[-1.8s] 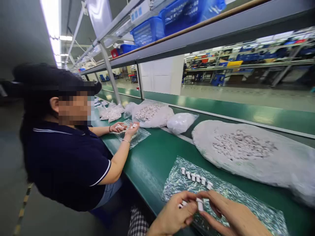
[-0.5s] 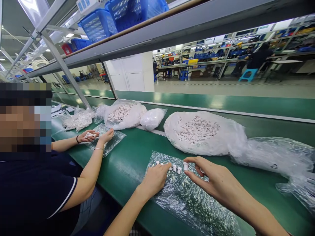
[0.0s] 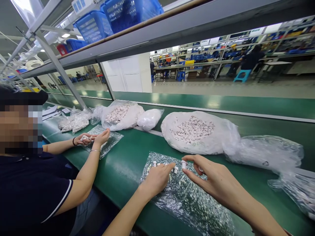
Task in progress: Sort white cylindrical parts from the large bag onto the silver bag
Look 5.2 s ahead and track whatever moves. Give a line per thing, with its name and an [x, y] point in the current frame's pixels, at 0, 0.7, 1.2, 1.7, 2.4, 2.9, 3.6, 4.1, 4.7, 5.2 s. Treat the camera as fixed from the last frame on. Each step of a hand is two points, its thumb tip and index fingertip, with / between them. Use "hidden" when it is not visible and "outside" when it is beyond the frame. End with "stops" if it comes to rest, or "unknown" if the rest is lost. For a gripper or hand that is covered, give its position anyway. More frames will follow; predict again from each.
white cylindrical part: [184, 165] [181, 170] [188, 170] stops
handful of white cylindrical parts: hidden hidden [157, 173] [166, 184] [158, 187] [153, 184] [172, 182] stops
left hand: [166, 172]/[175, 165] [157, 163]/[162, 156] [159, 162]/[163, 165] [166, 172]/[172, 175] [157, 175]/[163, 170] [153, 172]/[156, 164] [173, 163]/[171, 151] [168, 149]/[173, 142] stops
right hand: [186, 170]/[184, 160] [184, 172]/[179, 168] [186, 164]/[185, 165] [172, 187]/[176, 186] [164, 187]/[162, 184] [171, 173]/[171, 172] [196, 142]/[195, 144] [187, 134]/[191, 137] [185, 132]/[185, 133] [187, 125]/[185, 130]

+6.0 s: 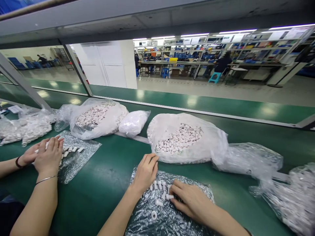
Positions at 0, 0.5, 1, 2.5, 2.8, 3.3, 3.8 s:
white cylindrical part: [170, 197] [183, 216] [183, 216] [183, 216] [183, 216] [183, 216] hidden
handful of white cylindrical parts: hidden hidden [192, 144] [192, 144] [184, 147] [182, 166] [178, 190]
right hand: [173, 197]/[172, 197] [189, 146]/[186, 145] [193, 141]/[189, 142] [189, 138]/[184, 145] [179, 147]/[180, 149] [178, 166]/[178, 167] [179, 188]/[175, 185]

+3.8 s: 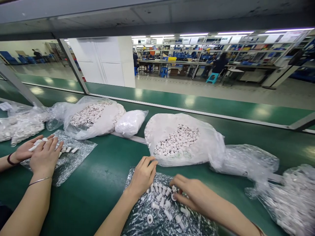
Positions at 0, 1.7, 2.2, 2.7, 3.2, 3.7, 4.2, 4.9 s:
handful of white cylindrical parts: hidden [184, 142] [176, 152] [166, 164] [161, 198] [168, 199] hidden hidden
right hand: [175, 191]/[172, 187] [183, 135]/[180, 141] unknown

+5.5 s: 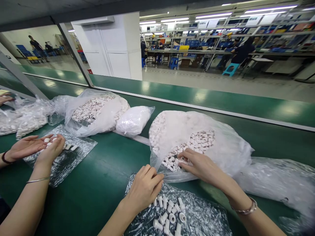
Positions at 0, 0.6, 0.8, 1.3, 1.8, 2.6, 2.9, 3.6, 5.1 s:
handful of white cylindrical parts: [183, 159] [195, 153] [201, 153] [191, 157] [184, 162] [176, 182] [154, 212] [162, 218] hidden
handful of white cylindrical parts: hidden hidden hidden hidden hidden hidden hidden [177, 161] [186, 157]
right hand: [180, 161]/[180, 161] [192, 141]/[187, 151] [188, 149]/[189, 156] [184, 156]/[188, 162] [179, 162]/[180, 166] [170, 179]/[171, 185] [154, 217]/[154, 215] [180, 161]/[179, 162] [183, 155]/[184, 156]

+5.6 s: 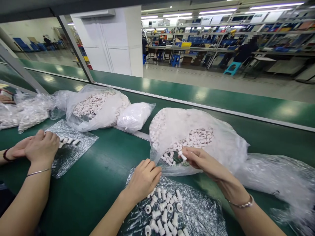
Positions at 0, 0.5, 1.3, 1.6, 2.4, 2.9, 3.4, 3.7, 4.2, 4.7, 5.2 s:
handful of white cylindrical parts: [183, 155] [156, 207] [158, 208] hidden hidden hidden hidden hidden hidden hidden hidden
handful of white cylindrical parts: hidden hidden [181, 151] [177, 154] [174, 160] [177, 164] [153, 211] [158, 210] hidden hidden hidden
handful of white cylindrical parts: hidden hidden hidden hidden hidden hidden hidden [185, 155] [187, 155] [178, 162] [196, 153]
left hand: [159, 172]/[162, 170] [159, 172]/[162, 171] [160, 173]/[162, 171] [160, 173]/[162, 171] [160, 173]/[162, 171] [159, 173]/[162, 171] [160, 173]/[162, 172] [160, 174]/[163, 172] [163, 178]/[166, 174] [163, 181]/[162, 185] [163, 180]/[162, 184]
right hand: [181, 151]/[185, 163] [156, 217]/[157, 208] [181, 148]/[178, 151] [175, 155]/[175, 155] [173, 157]/[174, 160] [172, 163]/[173, 170] [156, 221]/[153, 210] [184, 157]/[184, 155] [188, 151]/[186, 156] [175, 162]/[176, 161] [191, 144]/[183, 148]

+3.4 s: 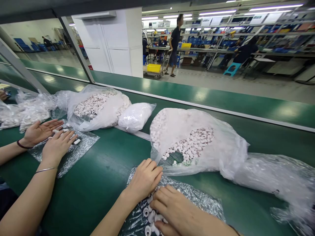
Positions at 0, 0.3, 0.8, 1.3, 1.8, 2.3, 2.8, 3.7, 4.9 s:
handful of white cylindrical parts: hidden [186, 155] [188, 155] [178, 162] [196, 152] [180, 151] [185, 157] [178, 205] [174, 205]
left hand: [160, 172]/[162, 171] [161, 173]/[163, 171] [164, 177]/[167, 173] [164, 180]/[162, 184] [164, 179]/[163, 183] [163, 179]/[163, 182] [163, 179]/[163, 181] [162, 180]/[167, 179] [163, 184]/[165, 187]
right hand: [157, 219]/[155, 209] [185, 157]/[184, 155] [188, 150]/[187, 155] [175, 162]/[176, 160] [191, 143]/[183, 148] [179, 148]/[179, 152] [186, 154]/[186, 155] [178, 207]/[176, 208] [189, 148]/[187, 157]

